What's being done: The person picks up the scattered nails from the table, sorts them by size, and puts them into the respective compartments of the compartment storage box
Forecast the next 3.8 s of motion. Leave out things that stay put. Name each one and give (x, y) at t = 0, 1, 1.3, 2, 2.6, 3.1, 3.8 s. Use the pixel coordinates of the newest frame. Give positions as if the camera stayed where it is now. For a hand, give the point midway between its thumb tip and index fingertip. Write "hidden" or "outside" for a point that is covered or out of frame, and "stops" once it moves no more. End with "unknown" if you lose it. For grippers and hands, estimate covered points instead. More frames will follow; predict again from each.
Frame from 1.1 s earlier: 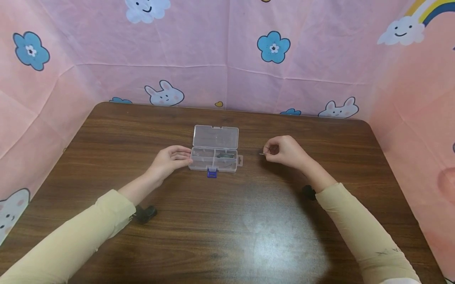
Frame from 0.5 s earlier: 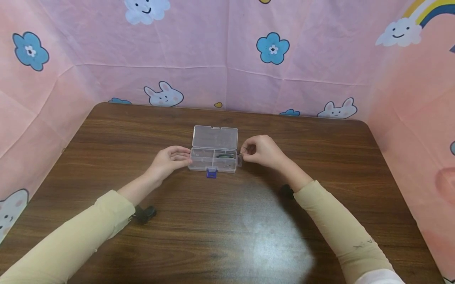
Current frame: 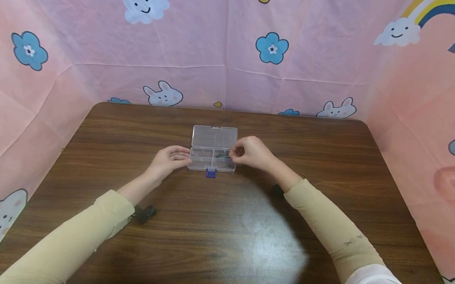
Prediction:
right hand: (226, 157) (218, 161) (221, 160) (250, 153) (275, 156) (288, 160) (295, 170)

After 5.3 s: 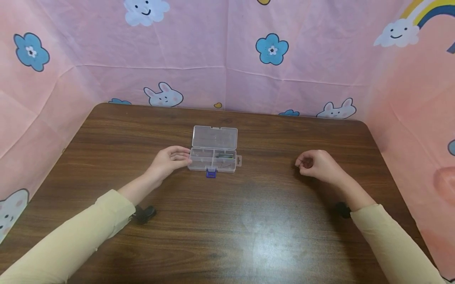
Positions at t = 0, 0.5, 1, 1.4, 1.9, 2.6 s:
small silver nail: (297, 166) (283, 161) (261, 155) (243, 154) (229, 156) (222, 162)
right hand: (291, 167) (277, 161) (257, 156) (238, 153) (225, 156) (217, 160)

